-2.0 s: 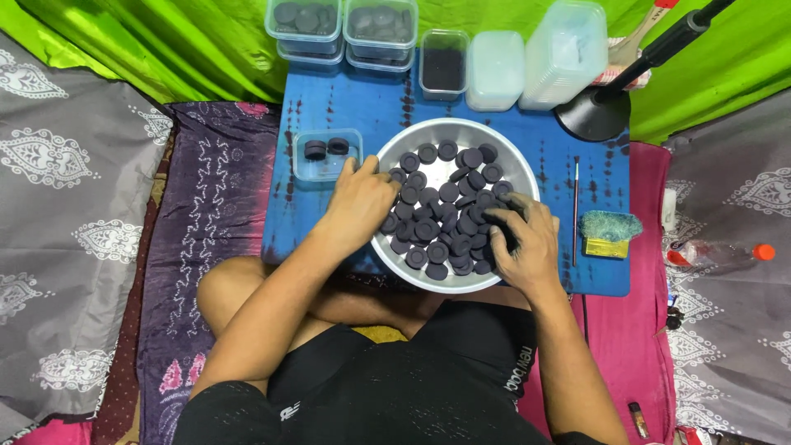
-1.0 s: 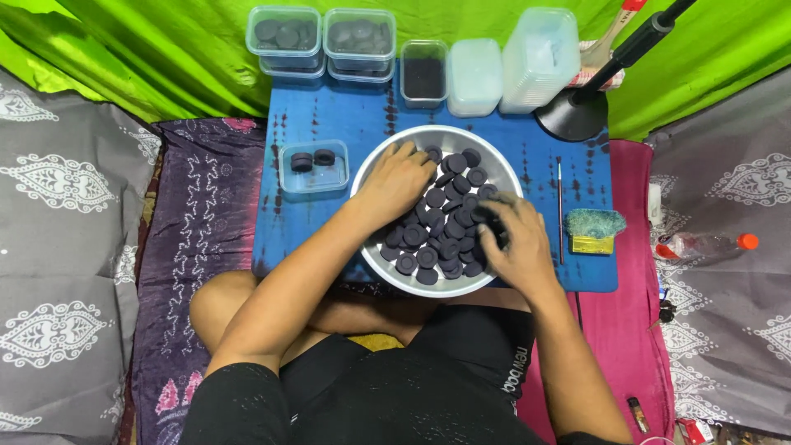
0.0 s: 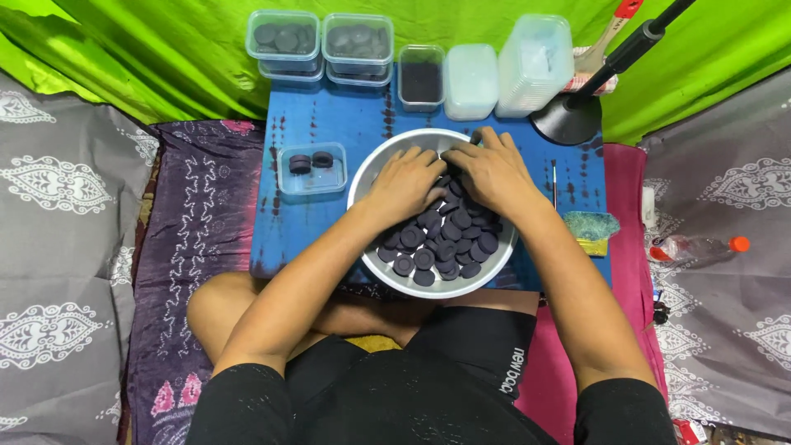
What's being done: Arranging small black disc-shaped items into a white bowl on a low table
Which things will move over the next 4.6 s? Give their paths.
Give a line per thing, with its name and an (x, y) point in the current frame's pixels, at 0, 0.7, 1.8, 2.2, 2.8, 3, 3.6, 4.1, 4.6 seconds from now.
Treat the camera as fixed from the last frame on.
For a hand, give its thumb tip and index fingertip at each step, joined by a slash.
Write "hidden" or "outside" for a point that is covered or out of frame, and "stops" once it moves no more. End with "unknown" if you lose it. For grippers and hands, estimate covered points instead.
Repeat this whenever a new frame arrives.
left hand: (441, 193)/(441, 172) (411, 238)/(413, 230) (399, 226)/(400, 226) (397, 225)/(402, 221) (413, 205)/(414, 188) (409, 207)/(412, 195) (410, 207)/(412, 199) (441, 198)/(443, 183) (447, 204)/(454, 171)
right hand: (463, 177)/(449, 158) (464, 173)/(462, 172) (450, 188)/(447, 173) (443, 189)/(438, 174) (478, 174)/(480, 163) (481, 184)/(477, 176) (462, 192)/(457, 175) (488, 206)/(493, 173) (506, 214)/(500, 191)

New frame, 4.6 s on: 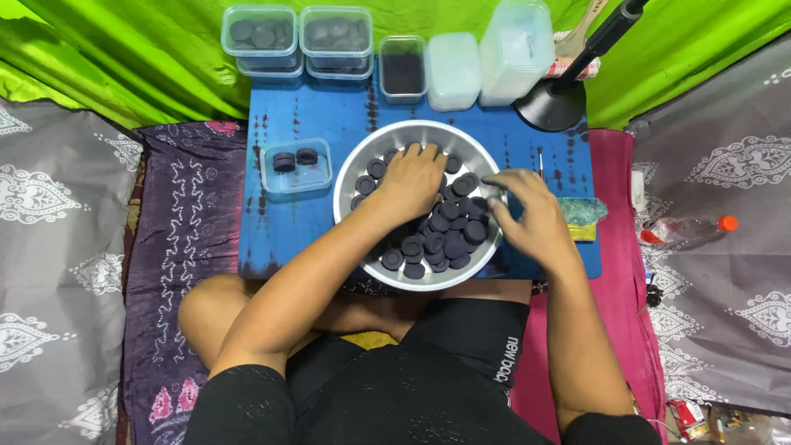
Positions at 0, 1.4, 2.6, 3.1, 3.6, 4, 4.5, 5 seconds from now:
left hand: (435, 196)/(439, 163) (393, 213)/(390, 185) (392, 156)/(391, 146) (387, 206)/(392, 197) (388, 203)/(393, 188) (375, 169)/(380, 165) (370, 204)/(368, 198) (362, 223)/(361, 208)
right hand: (491, 204)/(484, 180) (446, 187)/(443, 182) (439, 177)/(438, 165) (420, 195)/(419, 190) (411, 190)/(417, 190) (416, 168)/(416, 162) (408, 200)/(400, 201) (412, 200)/(397, 195)

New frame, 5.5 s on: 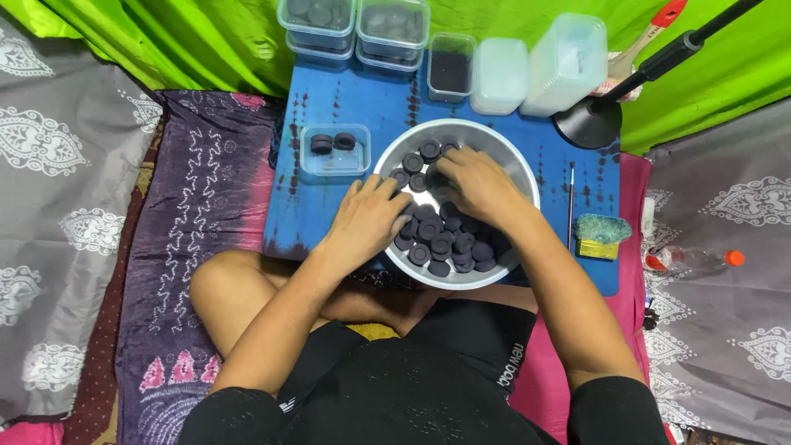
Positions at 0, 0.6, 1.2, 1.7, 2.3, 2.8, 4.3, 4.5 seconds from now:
small black disc: hidden hidden (475, 147) (489, 165) stops
left hand: (404, 220)/(406, 204) (405, 223)/(408, 208) (418, 200)/(417, 190) (440, 187)/(443, 176) (432, 201)/(437, 188) (445, 152)/(451, 141) (450, 179)/(457, 161) (452, 180)/(465, 157)
right hand: (449, 195)/(440, 174) (447, 201)/(445, 178) (470, 160)/(478, 136) (504, 178)/(513, 161) (496, 200)/(497, 194) (500, 195)/(501, 197) (490, 195)/(491, 183) (484, 203)/(487, 191)

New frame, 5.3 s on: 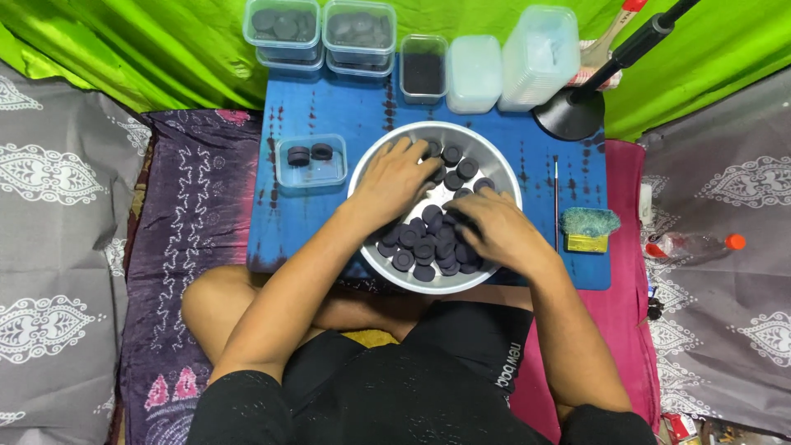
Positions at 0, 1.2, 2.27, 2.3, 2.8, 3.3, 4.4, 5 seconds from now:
left hand: (428, 187)/(435, 166) (423, 181)/(421, 160) (373, 214)/(372, 203) (372, 214)/(372, 201) (360, 219)/(360, 207) (373, 237)/(367, 216) (371, 228)/(375, 211) (381, 220)/(384, 222)
right hand: (462, 229)/(449, 205) (475, 193)/(471, 163) (430, 211)/(421, 197) (424, 208)/(415, 192) (385, 176)/(375, 159) (407, 218)/(396, 204) (418, 216)/(407, 213) (424, 233)/(422, 228)

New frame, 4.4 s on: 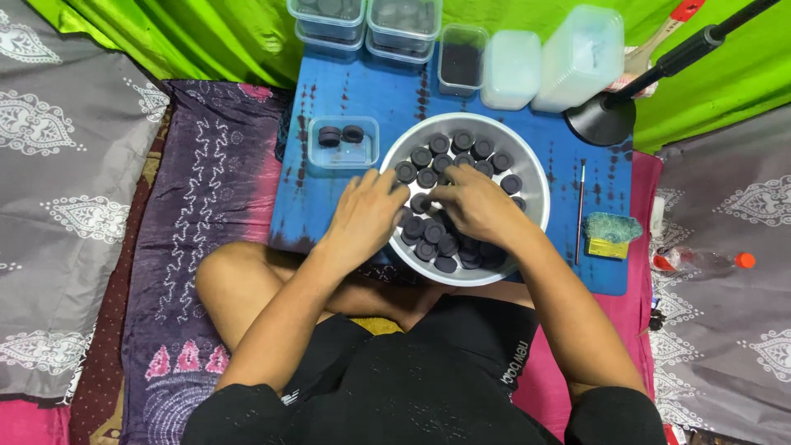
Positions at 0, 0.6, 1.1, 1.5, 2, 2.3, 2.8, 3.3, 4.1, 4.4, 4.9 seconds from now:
left hand: (398, 215)/(404, 198) (407, 209)/(409, 210) (401, 209)/(407, 209) (401, 210)/(406, 214) (396, 213)/(399, 222) (395, 207)/(402, 213) (414, 219)/(416, 221) (405, 235)/(399, 232) (422, 238)/(433, 216) (421, 241)/(430, 218) (415, 208)/(420, 198)
right hand: (446, 207)/(435, 203) (454, 224)/(451, 219) (434, 241)/(425, 233) (428, 255)/(421, 235) (419, 256)/(417, 241) (419, 254)/(418, 236) (453, 204)/(453, 186) (438, 195)/(440, 179) (445, 268)/(449, 247) stops

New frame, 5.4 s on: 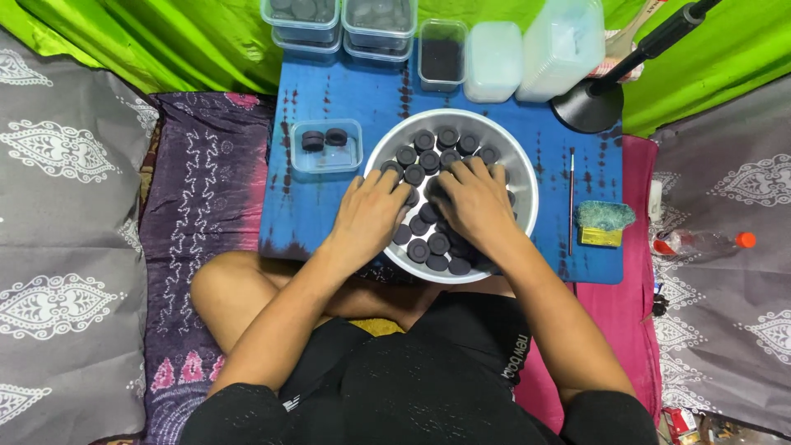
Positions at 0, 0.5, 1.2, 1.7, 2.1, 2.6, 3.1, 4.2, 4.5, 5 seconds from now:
left hand: (404, 211)/(405, 196) (419, 223)/(426, 211) (424, 225)/(431, 216) (426, 222)/(429, 213) (435, 193)/(436, 185) (418, 213)/(407, 209) (386, 236)/(397, 230) (409, 205)/(416, 201) (429, 183)/(436, 176) (438, 226)/(443, 215)
right hand: (440, 203)/(442, 184) (469, 206)/(465, 194) (450, 216)/(455, 188) (458, 197)/(459, 186) (468, 205)/(469, 197) (493, 198)/(491, 192) (512, 226)/(520, 236) (461, 203)/(464, 189) (458, 199)/(456, 186) (490, 212)/(494, 201)

